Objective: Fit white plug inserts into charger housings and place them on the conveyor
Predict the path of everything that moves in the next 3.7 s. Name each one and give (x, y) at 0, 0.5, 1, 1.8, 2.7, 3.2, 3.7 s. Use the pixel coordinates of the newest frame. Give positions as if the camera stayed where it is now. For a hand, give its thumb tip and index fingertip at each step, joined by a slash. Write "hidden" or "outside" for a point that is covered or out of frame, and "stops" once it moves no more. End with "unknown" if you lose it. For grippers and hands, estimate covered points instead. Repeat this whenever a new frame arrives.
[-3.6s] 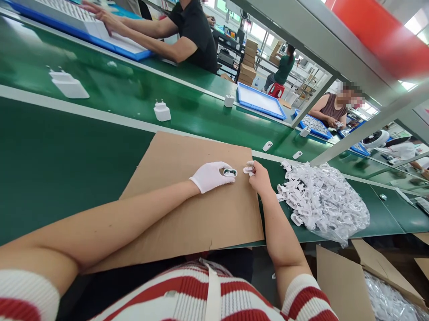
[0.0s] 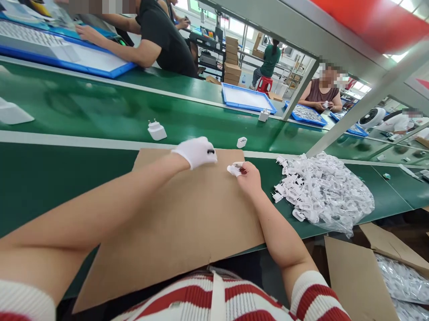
white charger housing: (210, 153) (216, 172) (217, 173) (137, 127) stops
white charger housing: (241, 142) (241, 142) (241, 142) (208, 137) (224, 175) (221, 173) (220, 173)
white plug insert: (234, 169) (222, 171) (222, 172) (133, 121) stops
white plug insert: hidden hidden hidden (260, 169) (241, 172) (230, 172) (230, 172)
left hand: (214, 160)/(211, 158) (230, 178)/(222, 178) (228, 178)/(222, 178) (212, 140)/(206, 122) (231, 179)/(229, 173) (234, 178)/(225, 178) (233, 177)/(225, 178)
right hand: (231, 171)/(232, 168) (231, 173)/(223, 169) (231, 175)/(223, 171) (261, 174)/(258, 165) (238, 171)/(240, 165) (237, 176)/(228, 174) (239, 177)/(229, 175)

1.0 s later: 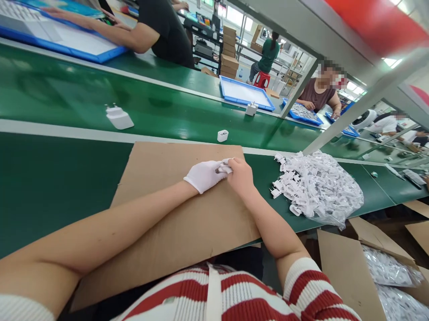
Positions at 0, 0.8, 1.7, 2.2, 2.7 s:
white charger housing: (221, 169) (141, 119) stops
white charger housing: (223, 136) (209, 132) (227, 171) (223, 167) (222, 167)
white plug insert: (226, 168) (137, 112) stops
white plug insert: hidden (258, 166) (241, 168) (230, 168) (230, 168)
left hand: (227, 174)/(222, 174) (211, 135)/(205, 117) (230, 176)/(229, 170) (233, 174)/(224, 174) (232, 174)/(225, 174)
right hand: (231, 172)/(223, 167) (259, 171)/(257, 162) (237, 168)/(240, 162) (237, 172)/(228, 170) (238, 174)/(229, 171)

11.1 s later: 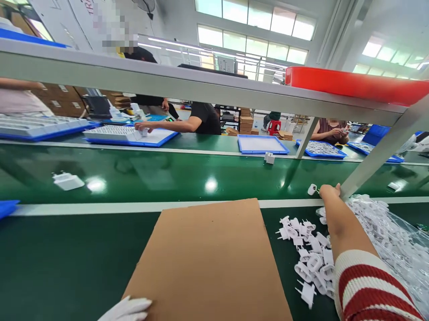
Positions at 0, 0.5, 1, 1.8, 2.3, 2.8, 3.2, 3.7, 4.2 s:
white charger housing: (312, 189) (312, 189) (312, 189) (312, 189) (312, 189) (289, 194) (271, 197) (233, 279) (228, 260)
white plug insert: hidden (316, 184) (275, 208) (236, 267) (240, 267) (240, 277) (239, 265) (255, 239) (249, 240)
right hand: (320, 188)/(318, 188) (312, 189)/(314, 189) (269, 215)/(269, 200) (236, 276)/(236, 272) (245, 265)/(240, 262) (242, 290)/(231, 275) (245, 273)/(238, 268) (250, 243)/(249, 233) (249, 239)/(247, 232)

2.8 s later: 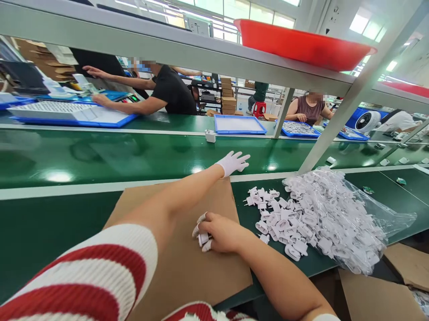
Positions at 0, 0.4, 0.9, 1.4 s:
white charger housing: (244, 164) (230, 166) (177, 223) (187, 217)
white plug insert: (203, 237) (202, 228) (216, 205) (211, 206)
left hand: (232, 168)/(246, 168) (228, 170)/(230, 168) (194, 223)/(198, 221) (208, 220)/(207, 213)
right hand: (205, 246)/(194, 236) (208, 234)/(202, 230) (208, 207)/(212, 200) (211, 205)/(210, 200)

